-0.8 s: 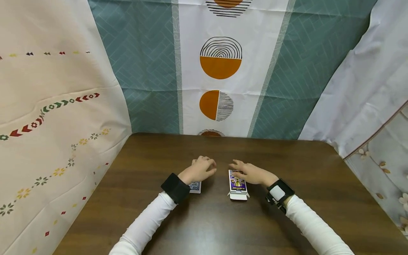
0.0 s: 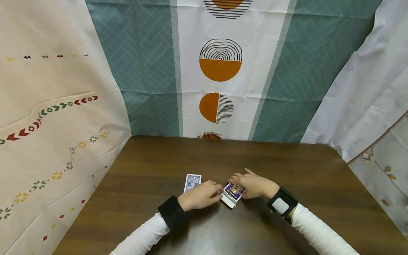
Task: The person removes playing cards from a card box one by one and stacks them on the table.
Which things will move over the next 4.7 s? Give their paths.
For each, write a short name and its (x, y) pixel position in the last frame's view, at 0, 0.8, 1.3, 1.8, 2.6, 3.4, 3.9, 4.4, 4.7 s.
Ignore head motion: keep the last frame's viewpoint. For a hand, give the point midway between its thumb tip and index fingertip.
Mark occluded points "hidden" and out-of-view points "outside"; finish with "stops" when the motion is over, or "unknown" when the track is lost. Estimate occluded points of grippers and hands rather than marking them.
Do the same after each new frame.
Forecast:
purple card box: (233, 192) (235, 181) (232, 180) (233, 178) (236, 175) (236, 178) (235, 181) (234, 182) (233, 183)
blue-backed playing card: hidden hidden hidden (210, 175) (200, 161) (188, 179) (191, 183) (191, 185) (191, 186)
left hand: (220, 196) (219, 183) (218, 181) (214, 178) (192, 161) (185, 173) (187, 174) stops
right hand: (234, 189) (233, 184) (229, 183) (230, 181) (234, 178) (234, 181) (233, 183) stops

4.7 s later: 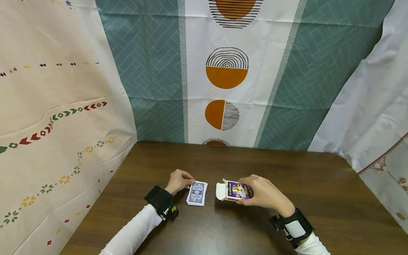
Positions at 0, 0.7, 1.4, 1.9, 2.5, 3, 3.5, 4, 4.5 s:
blue-backed playing card: hidden hidden (223, 189) (215, 187) (202, 180) (194, 191) (195, 191) (197, 193) (197, 199)
left hand: (192, 182) (222, 190) (221, 191) (207, 188) (191, 175) (190, 179) (191, 181) (192, 183) (205, 182)

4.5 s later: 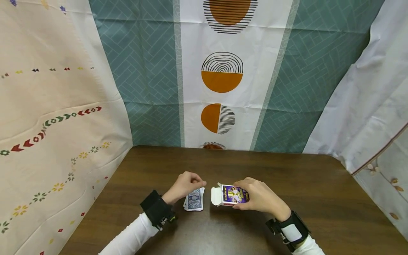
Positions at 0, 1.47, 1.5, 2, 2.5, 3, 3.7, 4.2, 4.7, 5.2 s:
blue-backed playing card: hidden (209, 189) (209, 189) (194, 185) (192, 197) (193, 196) (191, 190) stops
left hand: (202, 185) (199, 189) (199, 189) (184, 180) (186, 188) (188, 187) (199, 185) (219, 199) (217, 200) (209, 201)

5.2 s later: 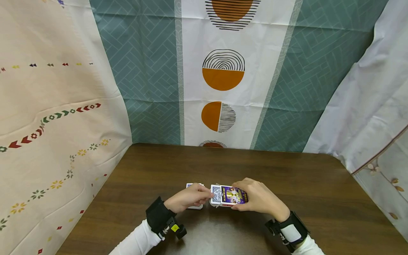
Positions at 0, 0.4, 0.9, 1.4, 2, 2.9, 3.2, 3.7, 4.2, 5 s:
blue-backed playing card: (217, 194) (213, 189) (199, 182) (193, 191) (197, 192) (196, 197) stops
left hand: (209, 200) (201, 193) (185, 179) (185, 179) (188, 182) (190, 182) (215, 193) (220, 198) (216, 195) (202, 183)

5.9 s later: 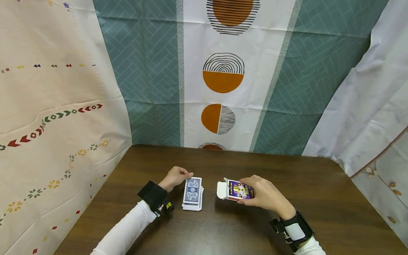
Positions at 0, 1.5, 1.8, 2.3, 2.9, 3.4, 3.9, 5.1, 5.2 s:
blue-backed playing card: hidden hidden hidden hidden (218, 187) (210, 181) (195, 185) (192, 195) (192, 195)
left hand: (189, 178) (218, 191) (222, 193) (221, 197) (216, 194) (201, 185) (188, 177) (187, 185) (187, 186)

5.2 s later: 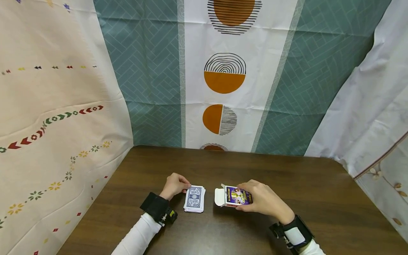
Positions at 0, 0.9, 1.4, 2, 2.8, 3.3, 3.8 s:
blue-backed playing card: hidden hidden hidden hidden (215, 192) (202, 187) (193, 196)
left hand: (188, 187) (198, 185) (222, 199) (222, 200) (207, 193) (191, 181) (187, 185)

